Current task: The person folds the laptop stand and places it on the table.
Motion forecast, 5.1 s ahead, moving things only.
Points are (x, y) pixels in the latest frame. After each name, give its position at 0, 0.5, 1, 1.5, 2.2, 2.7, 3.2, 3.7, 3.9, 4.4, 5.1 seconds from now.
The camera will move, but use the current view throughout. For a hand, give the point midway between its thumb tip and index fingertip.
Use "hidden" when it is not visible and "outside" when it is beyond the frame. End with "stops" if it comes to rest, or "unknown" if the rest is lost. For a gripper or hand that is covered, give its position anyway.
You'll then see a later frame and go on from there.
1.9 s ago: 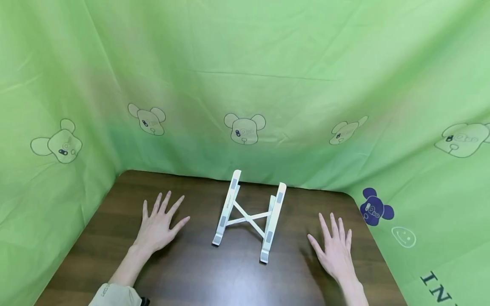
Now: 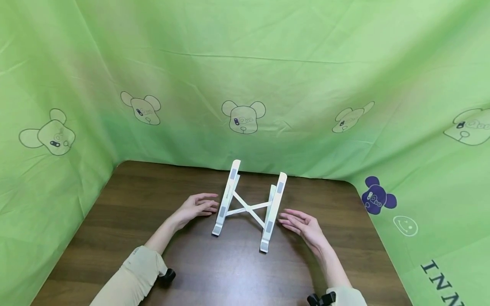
right hand: (300, 214) (291, 213) (287, 212) (287, 212) (289, 209) (288, 210) (287, 209) (286, 208) (286, 208) (284, 207) (280, 206)

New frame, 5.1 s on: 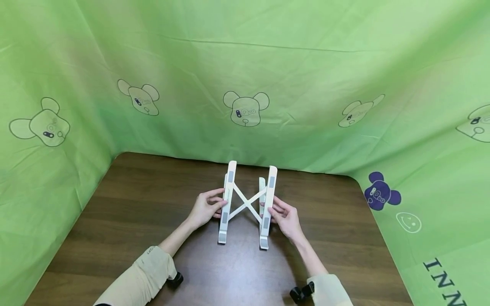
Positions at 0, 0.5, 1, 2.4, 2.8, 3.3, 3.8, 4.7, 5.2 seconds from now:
white folding laptop stand: (247, 204) (245, 201) (243, 200) (236, 201) (233, 202) stops
left hand: (239, 196) (238, 196) (239, 196) (239, 196) (239, 196) (239, 196) (239, 196) (235, 215) (237, 216)
right hand: (282, 202) (278, 201) (273, 201) (258, 200) (256, 199) (250, 199) (250, 198) (255, 172) (253, 174)

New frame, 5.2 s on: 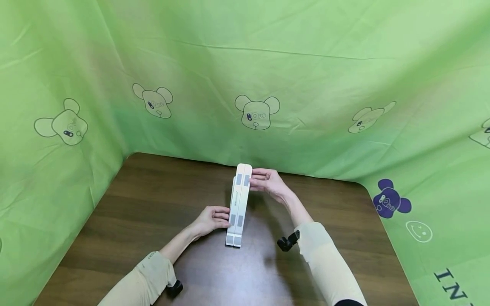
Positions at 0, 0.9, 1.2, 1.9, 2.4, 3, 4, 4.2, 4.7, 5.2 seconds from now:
left hand: (244, 218) (243, 217) (243, 214) (243, 210) (238, 209) (227, 218) (223, 207) (223, 203) (222, 197) (222, 197)
right hand: (262, 177) (271, 183) (274, 184) (280, 192) (285, 188) (289, 180) (287, 186) (287, 188) (285, 191) (292, 190)

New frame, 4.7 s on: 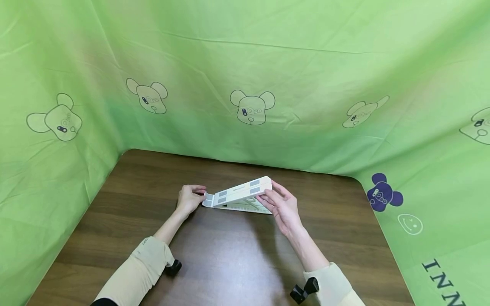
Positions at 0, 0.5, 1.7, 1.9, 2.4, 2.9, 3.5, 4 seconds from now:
left hand: (218, 193) (218, 193) (219, 191) (220, 190) (221, 185) (222, 183) (229, 201) (235, 200)
right hand: (280, 186) (288, 185) (285, 208) (286, 208) (285, 213) (283, 217) (282, 218) (280, 226)

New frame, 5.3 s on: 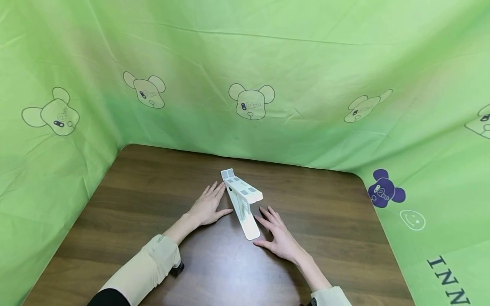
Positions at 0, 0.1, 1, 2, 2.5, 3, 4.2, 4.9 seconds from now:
left hand: (242, 197) (242, 199) (244, 202) (244, 207) (239, 215) (239, 205) (252, 190) (253, 172)
right hand: (267, 229) (266, 229) (262, 230) (256, 235) (258, 231) (267, 215) (260, 191) (263, 175)

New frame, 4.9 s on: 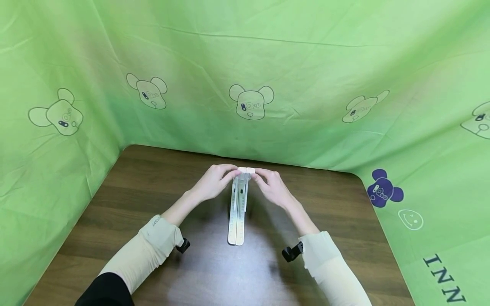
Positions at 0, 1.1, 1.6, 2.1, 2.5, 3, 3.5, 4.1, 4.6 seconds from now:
left hand: (253, 171) (253, 164) (254, 164) (251, 163) (243, 179) (248, 200) (249, 201) (248, 190) (247, 183)
right hand: (263, 174) (262, 166) (262, 166) (263, 168) (267, 185) (260, 199) (258, 200) (257, 192) (257, 185)

